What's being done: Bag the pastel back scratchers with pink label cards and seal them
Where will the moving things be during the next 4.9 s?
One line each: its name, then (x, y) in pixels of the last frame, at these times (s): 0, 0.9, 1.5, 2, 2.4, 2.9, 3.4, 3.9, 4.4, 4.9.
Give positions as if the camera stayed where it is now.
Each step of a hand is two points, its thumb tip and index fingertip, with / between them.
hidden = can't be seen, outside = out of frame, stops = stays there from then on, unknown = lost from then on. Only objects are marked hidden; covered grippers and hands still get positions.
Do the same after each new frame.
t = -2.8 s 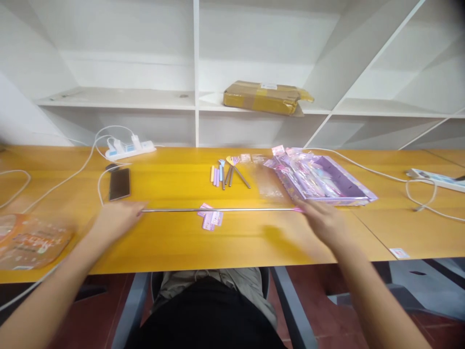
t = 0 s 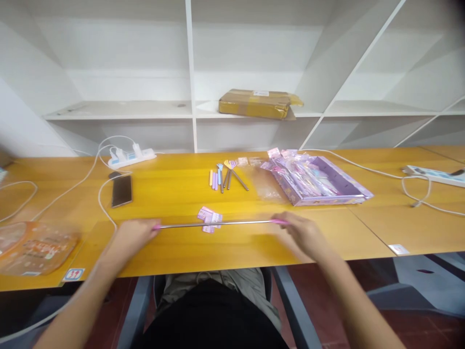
pink telescopic back scratcher: (220, 224) (226, 231) (218, 244) (219, 244) (218, 244) (241, 235) (234, 236) (243, 220) (205, 196) (206, 195)
left hand: (157, 229)/(155, 232) (148, 240)/(140, 241) (204, 247)/(194, 251) (208, 248)/(199, 252) (208, 247)/(199, 251) (155, 246)/(147, 251) (157, 249)/(151, 252) (170, 237)/(166, 239) (204, 203)/(197, 211) (200, 205)/(202, 205)
right hand: (282, 224)/(272, 224) (311, 229)/(306, 228) (248, 241)/(241, 237) (236, 243)/(233, 241) (238, 242)/(235, 244) (322, 225)/(317, 227) (319, 228)/(313, 228) (320, 211)/(316, 213) (231, 189)/(231, 189) (262, 185)/(273, 182)

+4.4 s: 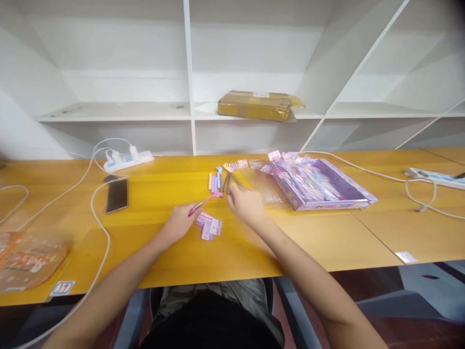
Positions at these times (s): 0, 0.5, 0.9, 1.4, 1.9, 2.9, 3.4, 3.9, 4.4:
pink telescopic back scratcher: (204, 202) (206, 200) (203, 200) (211, 204) (216, 204) (216, 205) (214, 209) (213, 212) (206, 206)
clear plastic bag: (267, 184) (264, 182) (259, 181) (191, 199) (195, 203) (159, 190) (170, 189) (173, 182) (170, 184)
left hand: (203, 209)/(195, 218) (199, 211)/(201, 211) (197, 211)/(198, 204) (214, 227)/(211, 224) (215, 227)/(212, 229) (184, 195)/(183, 201) (194, 202)/(193, 203) (200, 209)/(198, 209) (187, 196)/(187, 201)
right hand: (232, 195)/(232, 194) (263, 190)/(274, 186) (266, 182)/(264, 184) (213, 211)/(213, 209) (213, 205)/(214, 206) (219, 208)/(220, 207) (216, 213)/(219, 210) (214, 217)/(225, 212) (215, 212)/(218, 218)

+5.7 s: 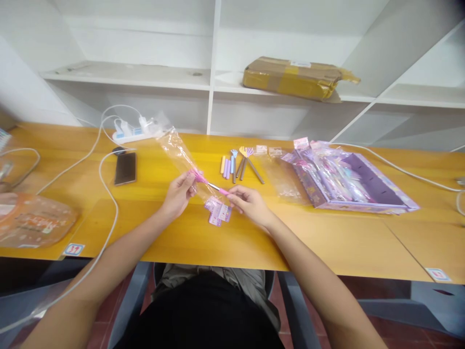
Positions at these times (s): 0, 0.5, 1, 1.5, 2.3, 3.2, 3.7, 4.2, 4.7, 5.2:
pink telescopic back scratcher: (213, 186) (209, 180) (204, 178) (203, 180) (199, 182) (197, 182) (198, 183) (198, 181) (200, 182) (203, 182)
clear plastic bag: (185, 163) (184, 166) (181, 164) (182, 166) (186, 170) (197, 181) (197, 181) (195, 178) (197, 179) (200, 176)
left hand: (195, 174)/(197, 179) (196, 174)/(193, 176) (186, 168)/(184, 168) (188, 169)/(184, 168) (191, 171)/(190, 174) (208, 188)/(204, 186) (212, 191)/(207, 188) (219, 209)/(209, 179) (220, 208)/(210, 182) (221, 210)/(216, 192)
right hand: (226, 195)/(227, 198) (231, 193)/(233, 189) (233, 195)/(235, 191) (228, 204)/(231, 199) (224, 210)/(230, 199) (230, 217)/(224, 199) (225, 210)/(223, 208) (224, 202)/(226, 204) (224, 203)/(228, 200) (220, 206)/(225, 212)

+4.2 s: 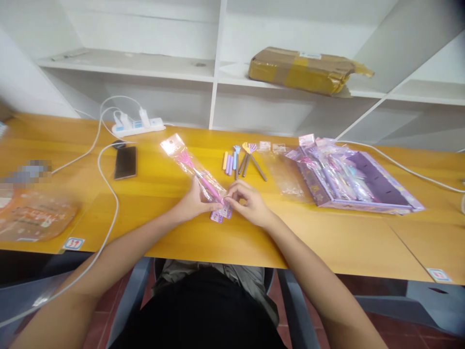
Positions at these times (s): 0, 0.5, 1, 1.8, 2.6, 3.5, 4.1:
pink telescopic back scratcher: (200, 176) (202, 178) (205, 177) (226, 193) (210, 250) (210, 256) (209, 262)
clear plastic bag: (197, 174) (199, 175) (202, 172) (227, 188) (210, 252) (210, 260) (210, 258)
pink label card: (226, 212) (226, 212) (226, 212) hidden hidden (234, 193) (225, 195)
left hand: (221, 205)/(211, 175) (222, 205)/(212, 178) (223, 207)/(218, 188) (225, 224)/(229, 214) (218, 199)/(219, 192) (219, 202)/(220, 201) (219, 195)/(215, 192)
right hand: (226, 199)/(229, 200) (227, 200)/(230, 197) (222, 203)/(227, 208) (230, 192)/(228, 196) (224, 203)/(225, 208) (233, 195)/(231, 191) (230, 196)/(233, 193)

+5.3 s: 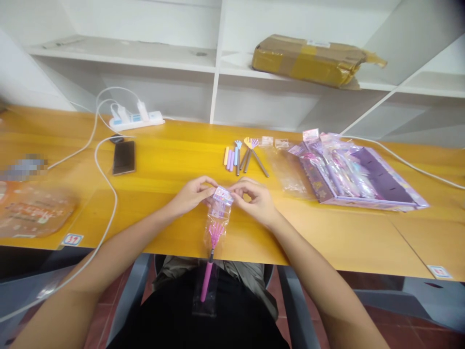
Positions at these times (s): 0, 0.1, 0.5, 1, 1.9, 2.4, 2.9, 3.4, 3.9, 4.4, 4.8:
pink telescopic back scratcher: (211, 260) (211, 260) (211, 260) (210, 260) (211, 260) (211, 260) (211, 260) (224, 226) (281, 158) (337, 171) (344, 171)
clear plastic bag: (211, 254) (211, 254) (212, 255) (211, 257) (211, 258) (211, 259) (211, 258) (222, 220) (282, 151) (335, 162) (341, 165)
pink label card: (222, 198) (222, 198) (220, 206) (218, 209) (219, 212) (219, 209) (218, 209) (206, 177) (283, 125) (329, 139) (328, 137)
left hand: (218, 190)/(217, 189) (218, 190)/(215, 188) (218, 190)/(214, 187) (219, 191)/(215, 188) (222, 210)/(221, 202) (219, 215)/(219, 203) (220, 227)/(223, 202) (216, 190)/(210, 175) (203, 171)/(201, 170) (211, 184)/(209, 180) (215, 193)/(213, 189)
right hand: (230, 194)/(227, 193) (231, 193)/(227, 192) (229, 198)/(223, 199) (227, 205)/(219, 202) (223, 209)/(228, 205) (222, 215)/(222, 207) (225, 214)/(228, 209) (225, 234)/(224, 229) (279, 163)/(279, 159) (339, 174)/(345, 168) (282, 163)/(275, 159)

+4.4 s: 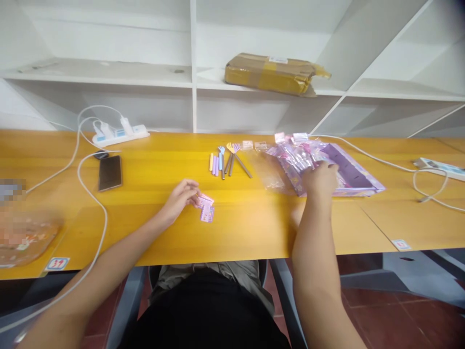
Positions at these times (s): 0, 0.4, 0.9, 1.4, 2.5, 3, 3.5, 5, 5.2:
yellow-claw back scratcher: (239, 160) (239, 160) (241, 159) (254, 151) (243, 181) (244, 183) (244, 185) (234, 178) (226, 176)
pale yellow handle grip: (211, 162) (211, 162) (211, 162) (202, 163) (205, 194) (203, 194) (204, 196) (198, 186) (193, 183)
left hand: (198, 191)/(196, 187) (203, 199)/(201, 195) (209, 165)/(207, 162) (200, 168)/(198, 170) (202, 199)/(207, 196) (198, 198)/(205, 194) (199, 200)/(206, 197) (196, 190)/(200, 186) (190, 187)/(194, 182)
right hand: (312, 170)/(316, 164) (261, 165)/(256, 162) (247, 171)/(248, 167) (249, 161)/(253, 151) (243, 168)/(235, 184) (235, 175)/(229, 186) (236, 177)/(229, 189) (243, 167)/(235, 173) (252, 162)/(247, 166)

